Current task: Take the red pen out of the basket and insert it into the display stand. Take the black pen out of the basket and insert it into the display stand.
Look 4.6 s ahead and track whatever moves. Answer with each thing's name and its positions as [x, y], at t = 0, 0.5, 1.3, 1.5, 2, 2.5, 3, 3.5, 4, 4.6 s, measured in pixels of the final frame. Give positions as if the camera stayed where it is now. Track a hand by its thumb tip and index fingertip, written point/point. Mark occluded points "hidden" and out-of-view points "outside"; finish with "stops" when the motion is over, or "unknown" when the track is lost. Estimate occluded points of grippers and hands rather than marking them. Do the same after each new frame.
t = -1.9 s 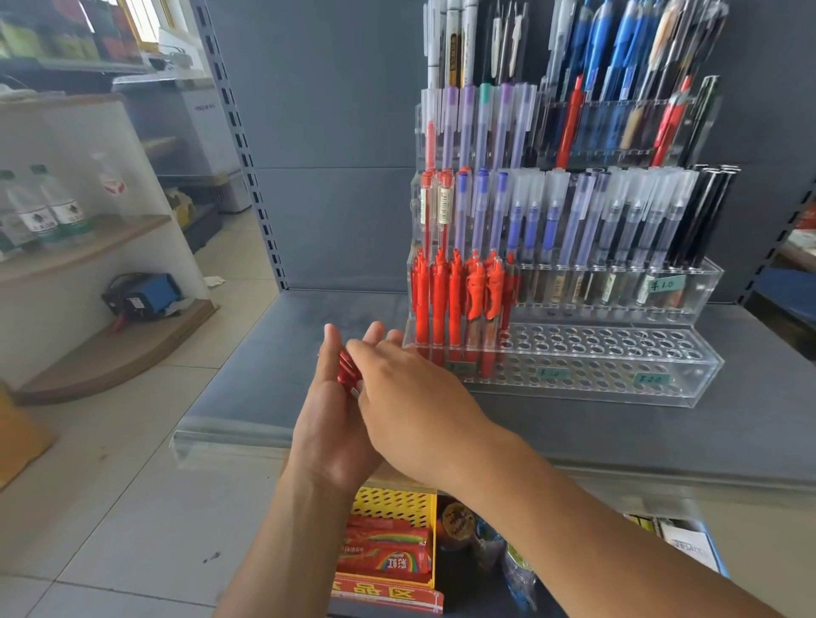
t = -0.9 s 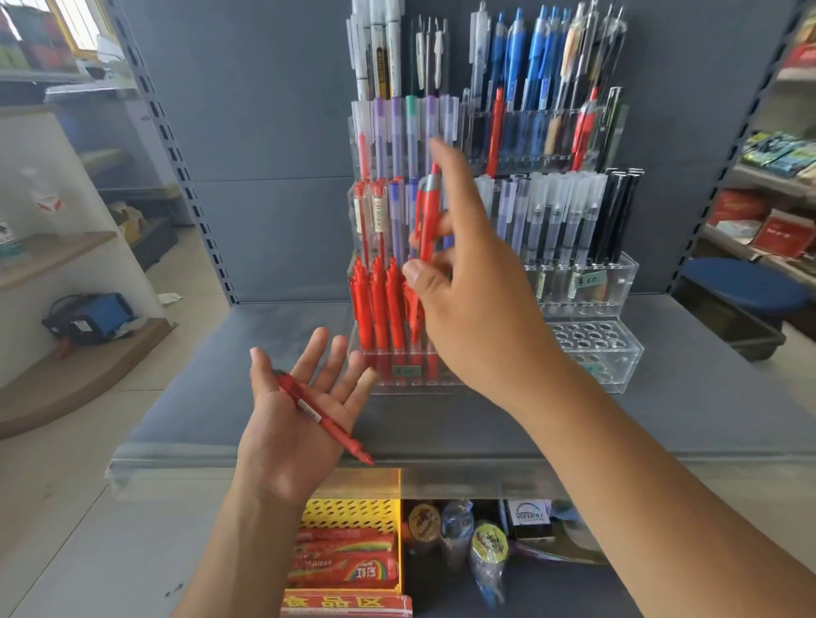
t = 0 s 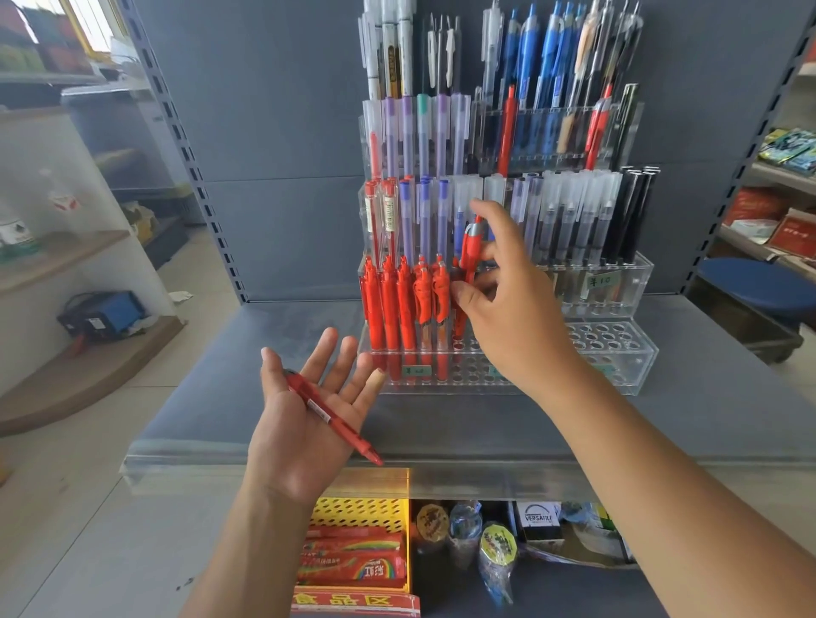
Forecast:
red pen: [467, 274] [450, 302] [450, 302] [450, 302] [450, 302] hidden hidden hidden hidden hidden
red pen: [331, 417] [333, 417] [314, 366] [366, 347] [479, 263] [458, 301] [459, 323] [460, 321] [460, 321] hidden
left hand: [272, 344]/[341, 329] [276, 345]/[342, 330] [263, 342]/[347, 333] [265, 349]/[342, 332] [269, 349]/[340, 330] [271, 347]/[339, 331] [278, 349]/[340, 332] [290, 343]/[343, 332] [318, 353]/[352, 359] outside
right hand: [450, 282]/[465, 199] [462, 275]/[455, 239] [327, 383]/[292, 320] [351, 336]/[317, 247] [473, 261]/[488, 166] [449, 301]/[445, 233] [461, 317]/[440, 267] [490, 328]/[473, 296] [560, 409]/[530, 382] outside

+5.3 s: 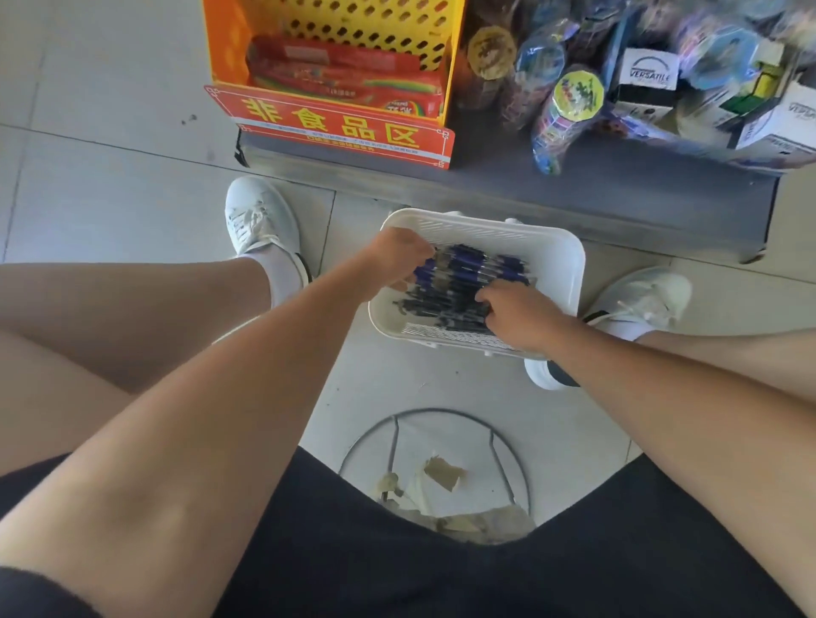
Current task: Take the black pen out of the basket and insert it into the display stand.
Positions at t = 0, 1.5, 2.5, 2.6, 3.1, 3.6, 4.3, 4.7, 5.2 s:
white plastic basket: [477, 283] [471, 287] [468, 282] [469, 282] [468, 284] [466, 285] [464, 297] stops
bunch of black pens: [446, 307] [446, 307] [409, 310] [410, 310] [433, 305] [437, 305] [453, 261] [438, 215] [405, 260]
left hand: [424, 249]/[427, 255] [417, 225]/[421, 230] [414, 222]/[418, 227] [414, 223]/[418, 228] [412, 224]/[416, 228] [411, 223]/[417, 228] [385, 210]/[407, 234] [390, 213]/[446, 224] [422, 202]/[448, 229]
right hand: [493, 315]/[479, 302] [430, 321]/[439, 300] [423, 319]/[425, 302] [426, 317]/[429, 306] [440, 331]/[431, 305] [423, 330]/[428, 312] [430, 252]/[425, 253] [400, 230]/[396, 225] [391, 267]/[391, 259]

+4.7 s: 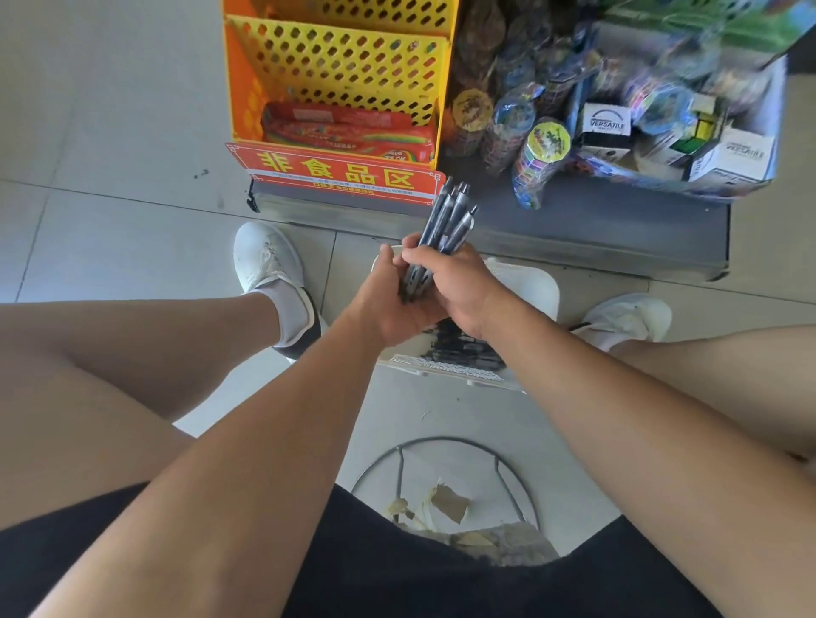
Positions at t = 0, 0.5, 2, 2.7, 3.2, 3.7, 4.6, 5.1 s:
white plastic basket: [469, 321] [469, 321] [469, 321] [469, 321] [452, 328] [449, 314] stops
bunch of black pens: [436, 242] [409, 282] [375, 279] [377, 277] [378, 275] [378, 273] [370, 272] [378, 278]
left hand: [392, 244]/[443, 252] [421, 232]/[445, 255] [387, 251]/[396, 258] [386, 248]/[398, 255] [388, 248]/[399, 256] [387, 247]/[398, 253] [378, 242]/[386, 243] [371, 231]/[391, 252]
right hand: [402, 257]/[398, 252] [396, 290]/[395, 283] [463, 355]/[467, 356] [464, 358]/[467, 343] [446, 388]/[453, 373] [429, 404]/[426, 388] [473, 328]/[471, 327] [452, 309]/[442, 307]

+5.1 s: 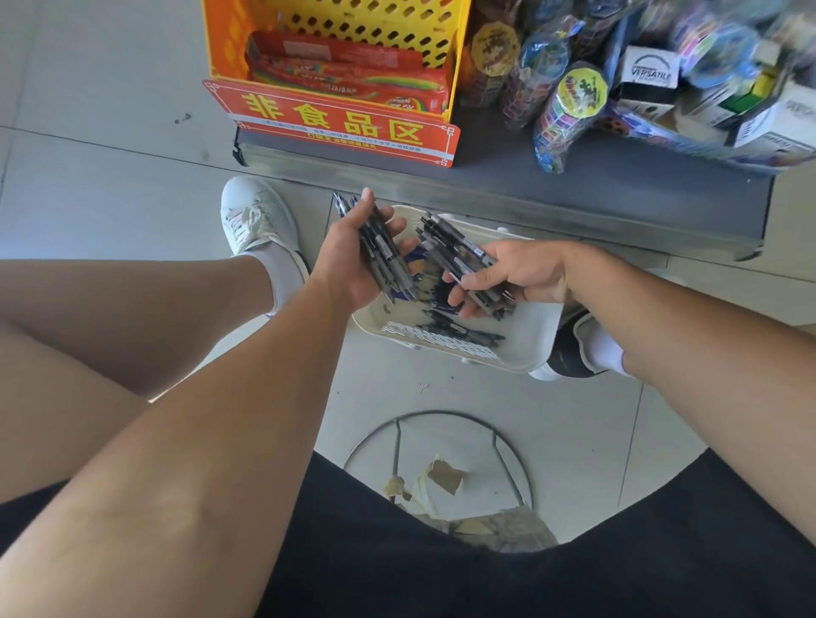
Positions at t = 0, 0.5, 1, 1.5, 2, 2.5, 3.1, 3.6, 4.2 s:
bunch of black pens: [379, 247] [401, 252] [390, 249] [391, 250] [381, 252] [367, 251] [365, 248] [368, 250] [375, 251]
left hand: [372, 194]/[395, 219] [392, 184]/[451, 234] [414, 215]/[428, 233] [395, 210]/[408, 219] [397, 214]/[402, 222] [370, 206]/[381, 208] [381, 215]/[382, 207] [385, 218]/[386, 211] [386, 204]/[390, 214]
right hand: [459, 284]/[448, 282] [424, 262]/[419, 258] [418, 249]/[413, 255] [436, 212]/[432, 221] [442, 220]/[435, 253] [453, 327]/[461, 320] [456, 335]/[455, 323] [451, 333]/[449, 338] [460, 258]/[455, 255]

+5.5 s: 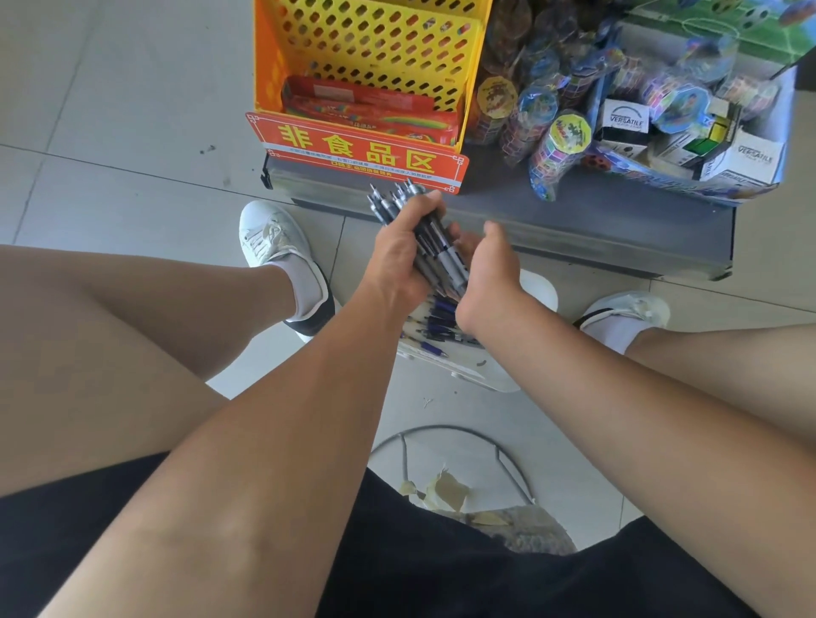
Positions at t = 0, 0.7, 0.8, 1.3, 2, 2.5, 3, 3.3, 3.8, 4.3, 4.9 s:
bunch of black pens: [422, 240] [373, 261] [374, 261] [372, 261] [372, 266] [372, 265] [372, 266] [372, 264] [370, 265] [374, 267] [404, 263]
left hand: [444, 205]/[447, 216] [394, 241]/[394, 241] [394, 240]/[395, 240] [391, 242]/[395, 234] [392, 247]/[393, 244] [392, 246]/[393, 245] [392, 246]/[396, 248] [391, 245]/[398, 246] [388, 245]/[391, 244] [396, 245]/[396, 248] [413, 207]/[453, 232]
right hand: [480, 221]/[449, 235] [480, 329]/[470, 337] [476, 338]/[468, 343] [489, 341]/[471, 332] [482, 348]/[453, 325] [458, 341]/[451, 334] [448, 333]/[453, 336] [447, 337]/[453, 330] [470, 350]/[451, 337] [437, 335]/[444, 328] [428, 238]/[423, 246]

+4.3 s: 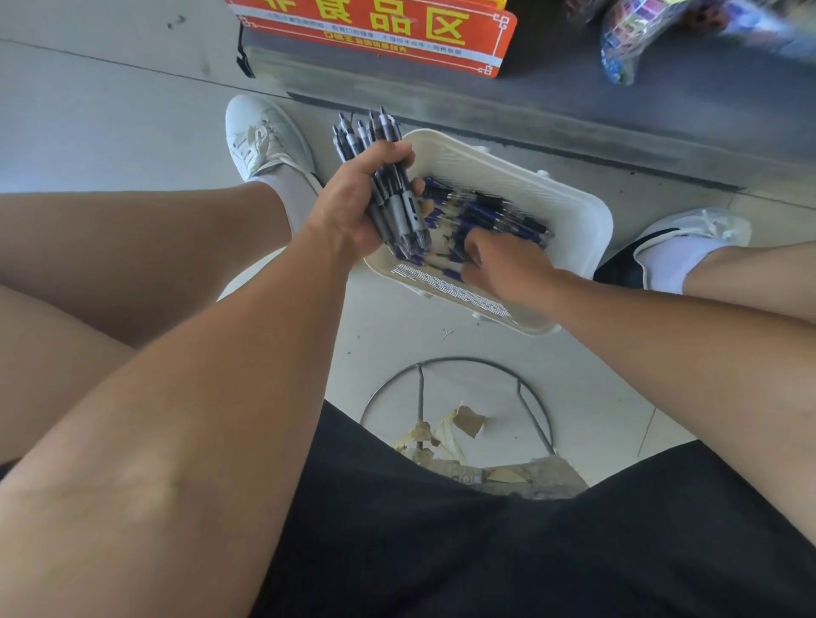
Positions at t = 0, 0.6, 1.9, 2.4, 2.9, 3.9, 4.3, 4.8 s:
bunch of black pens: [385, 186] [421, 184] hidden hidden hidden hidden hidden hidden
left hand: [412, 154]/[413, 159] [434, 101]/[489, 138] unknown
right hand: [462, 266]/[471, 256] [453, 149]/[447, 160] unknown

